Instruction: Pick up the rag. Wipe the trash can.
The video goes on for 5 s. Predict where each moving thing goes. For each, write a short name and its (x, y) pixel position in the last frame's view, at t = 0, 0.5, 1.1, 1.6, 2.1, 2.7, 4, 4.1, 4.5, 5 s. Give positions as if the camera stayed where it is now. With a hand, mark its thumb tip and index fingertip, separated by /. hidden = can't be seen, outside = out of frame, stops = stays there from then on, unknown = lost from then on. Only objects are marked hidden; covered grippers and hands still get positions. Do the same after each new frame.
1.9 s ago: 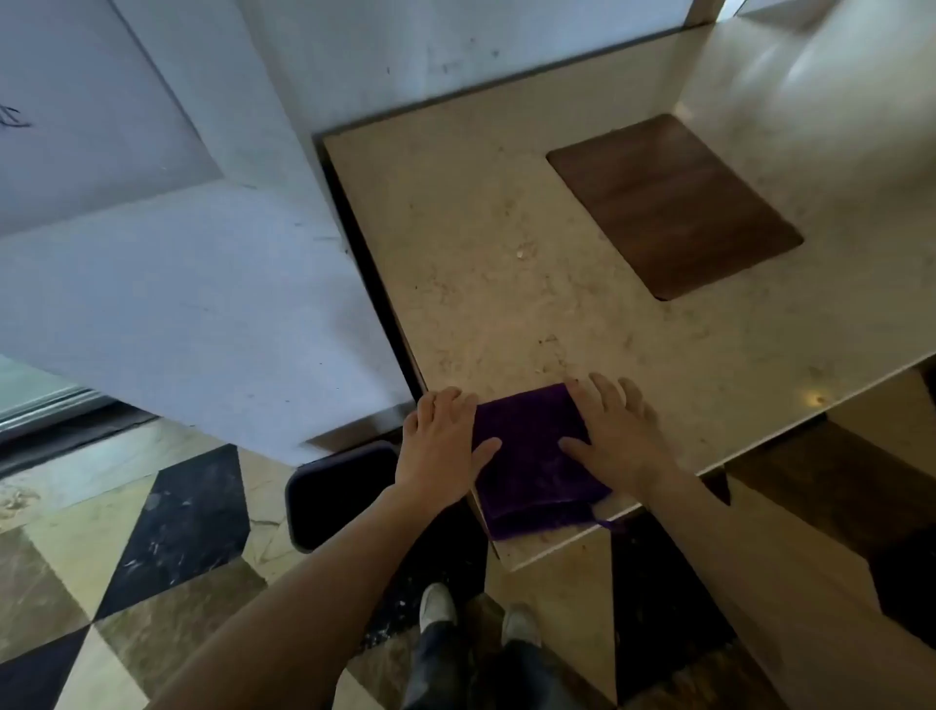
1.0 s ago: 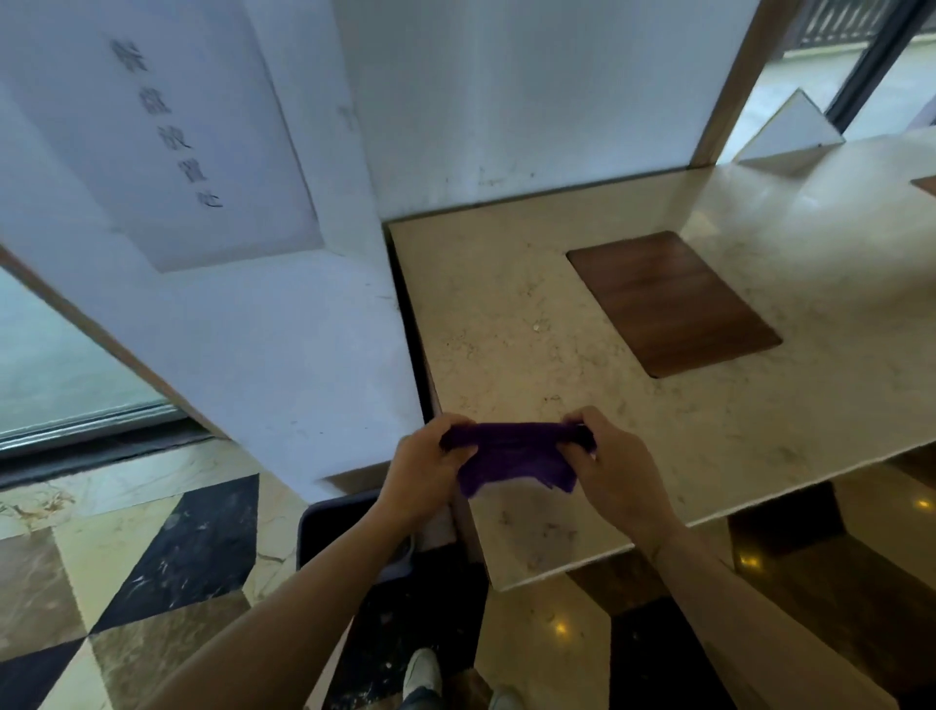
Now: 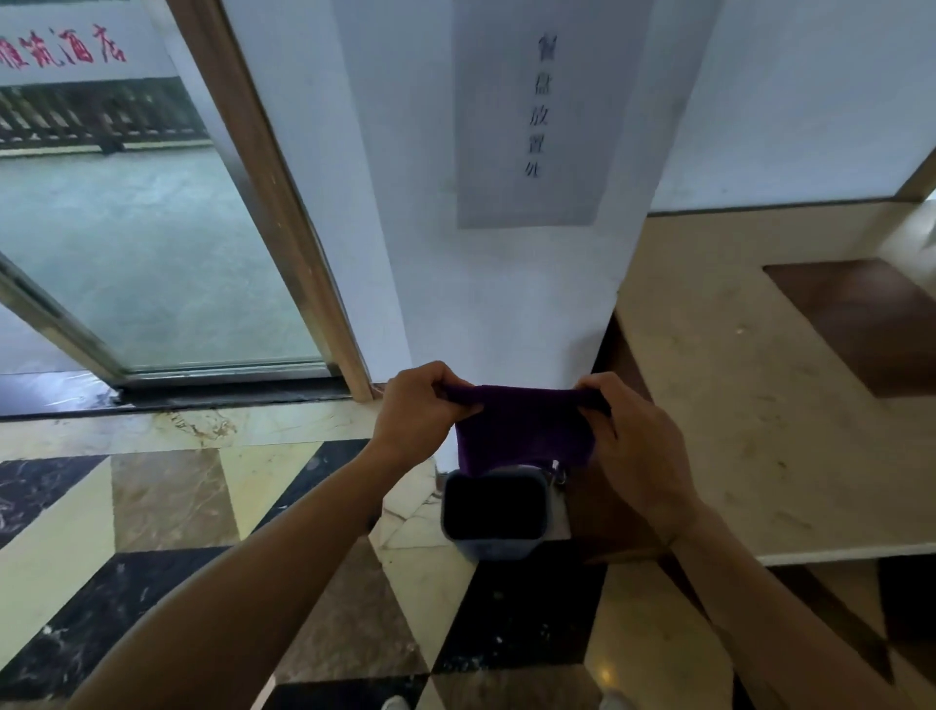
purple rag: (525, 426) (513, 463) (516, 561) (531, 594) (522, 590) (496, 585) (494, 579) (510, 581) (532, 585) (535, 583)
dark gray plastic trash can: (496, 511) (496, 511) (496, 511) (496, 511) (495, 519) (497, 589) (485, 590) (482, 588) (478, 579) (477, 575)
left hand: (476, 408)/(467, 396) (478, 451)/(485, 438) (502, 550)/(509, 544) (513, 587)/(525, 580) (487, 546)/(475, 540) (467, 562)/(460, 583) (456, 573)/(449, 595) (452, 571)/(444, 593) (463, 552)/(476, 542) (504, 505)/(495, 521)
right hand: (583, 407)/(575, 391) (556, 453)/(553, 439) (548, 557)/(550, 547) (549, 587)/(553, 579) (537, 582)/(537, 580) (470, 580)/(482, 567) (474, 573)/(490, 551) (488, 573)/(506, 552) (523, 583)/(544, 570) (530, 586)/(557, 587)

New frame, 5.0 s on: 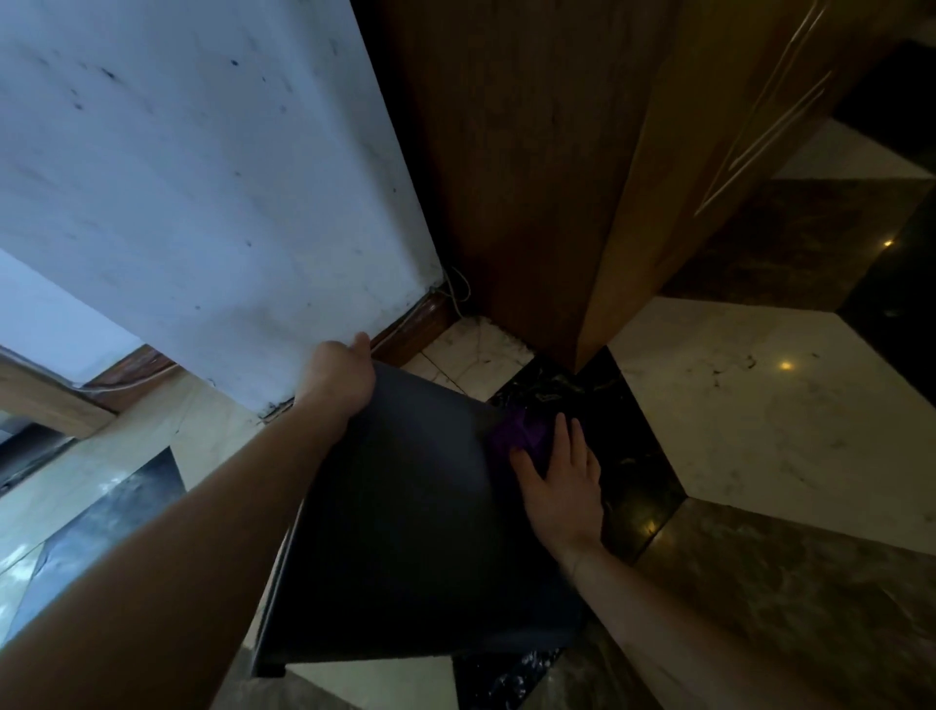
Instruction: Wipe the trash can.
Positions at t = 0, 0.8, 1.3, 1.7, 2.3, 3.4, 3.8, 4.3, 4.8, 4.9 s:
purple rag: (526, 439) (557, 467) (365, 453) (435, 443) (483, 420) (501, 418) (560, 429) (539, 472) (520, 477) (501, 450)
dark gray plastic trash can: (424, 520) (396, 500) (404, 486) (363, 509) (363, 493) (373, 548) (385, 569) (350, 558) (383, 512) (386, 518)
left hand: (357, 330)/(364, 379) (401, 549)/(388, 565) (355, 556)/(354, 558) (279, 619)/(308, 567) (269, 378)/(278, 407) (212, 454)/(265, 479) (211, 464)/(259, 501) (235, 423)/(241, 457) (322, 504)/(336, 499) (329, 511)/(346, 511)
right hand: (519, 446)/(566, 413) (580, 448)/(572, 439) (320, 415)/(322, 348) (389, 428)/(392, 385) (489, 402)/(484, 384) (488, 423)/(503, 404) (547, 432)/(562, 425) (525, 469)/(526, 461) (506, 471)/(505, 469) (490, 457)/(488, 443)

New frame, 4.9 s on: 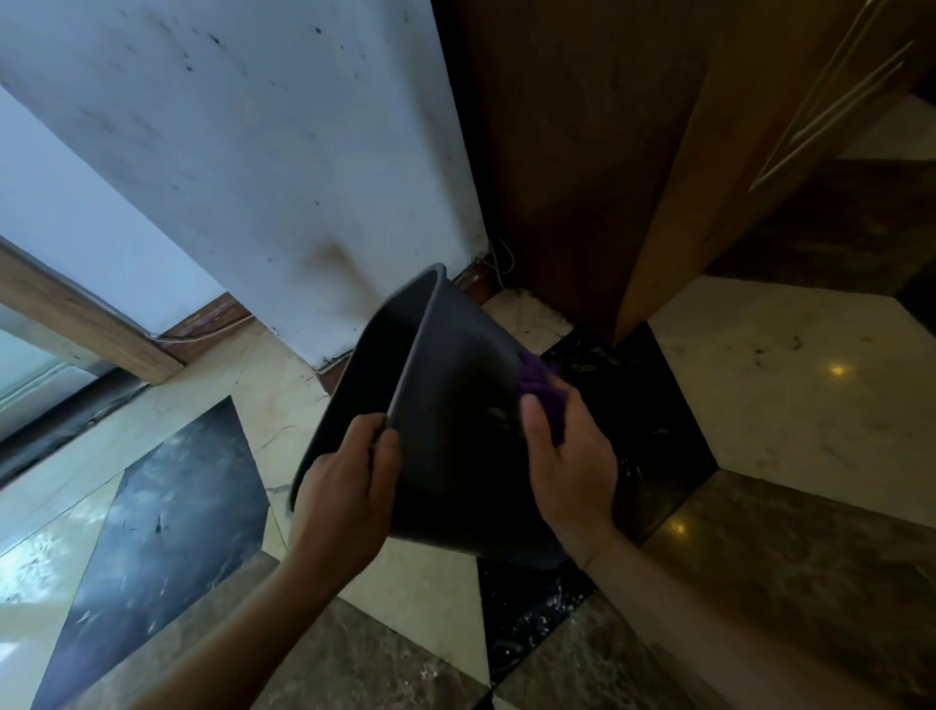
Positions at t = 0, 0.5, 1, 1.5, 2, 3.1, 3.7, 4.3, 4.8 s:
purple rag: (543, 391) (409, 390) (551, 395) (433, 383) (494, 390) (603, 365) (565, 368) (367, 349) (547, 350)
dark gray plastic trash can: (442, 432) (462, 425) (448, 426) (457, 424) (437, 443) (432, 411) (423, 434) (455, 431) (449, 419)
left hand: (389, 429)/(403, 431) (373, 452)/(399, 453) (340, 449)/(371, 448) (381, 455)/(404, 457) (343, 475)/(367, 464) (331, 327)/(351, 322) (310, 356)/(351, 360) (356, 387)/(400, 388) (350, 375)/(396, 357)
right hand: (533, 395)/(530, 386) (401, 401)/(404, 345) (556, 402)/(559, 392) (415, 404)/(412, 364) (474, 410)/(483, 369) (597, 377)/(593, 364) (559, 376)/(545, 373) (371, 358)/(371, 299) (552, 360)/(551, 361)

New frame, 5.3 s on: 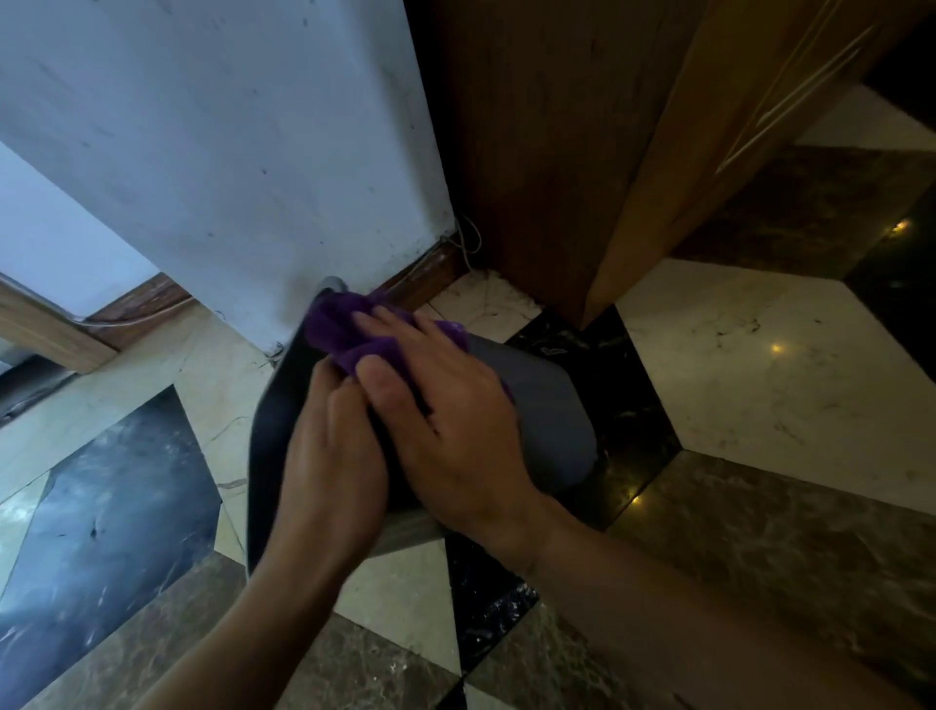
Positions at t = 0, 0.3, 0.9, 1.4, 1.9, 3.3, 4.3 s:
purple rag: (373, 334) (378, 337) (537, 371) (552, 404) (571, 453) (558, 272) (551, 300)
dark gray plastic trash can: (421, 425) (417, 418) (406, 423) (372, 424) (421, 370) (423, 384) (394, 355)
left hand: (348, 363)/(396, 343) (320, 374)/(364, 347) (274, 370)/(322, 372) (284, 268)/(279, 294) (306, 292)/(332, 352) (357, 365)/(381, 344) (318, 447)/(247, 364)
right hand: (369, 362)/(354, 321) (378, 376)/(378, 315) (543, 378)/(545, 360) (553, 406)/(545, 401) (585, 392)/(565, 391) (512, 226)/(529, 236) (518, 289)/(524, 262)

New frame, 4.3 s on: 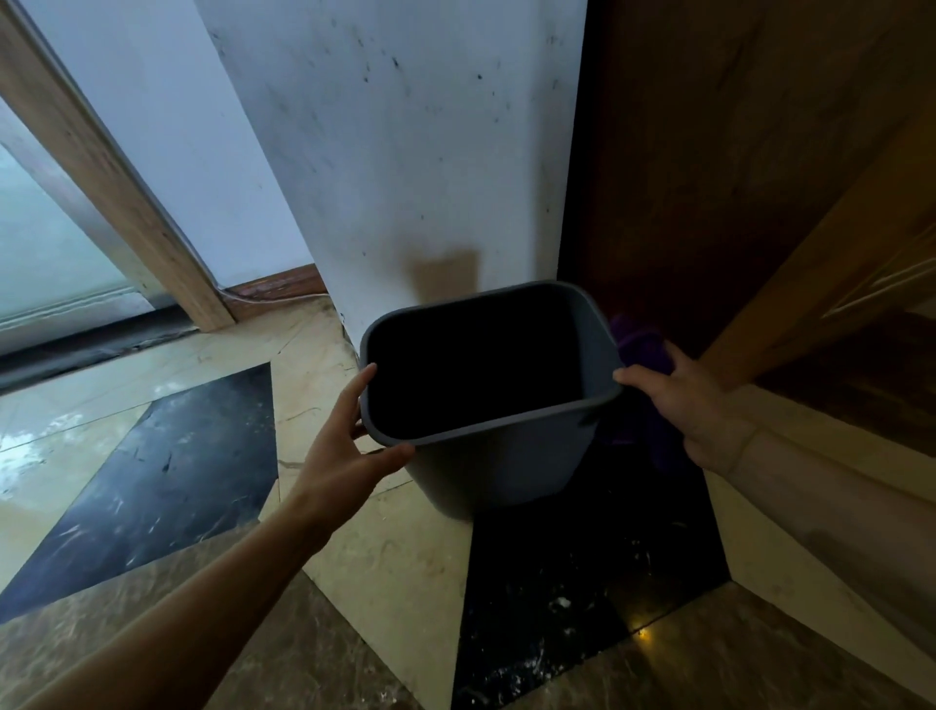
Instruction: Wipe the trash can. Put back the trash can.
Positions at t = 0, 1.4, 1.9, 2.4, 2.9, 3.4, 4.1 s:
purple rag: (641, 388) (649, 239) hidden hidden hidden hidden hidden
dark gray plastic trash can: (493, 392) (500, 335) stops
left hand: (407, 450)/(376, 363) (604, 276)/(572, 265) unknown
right hand: (614, 369)/(623, 347) (704, 133)/(643, 193) unknown

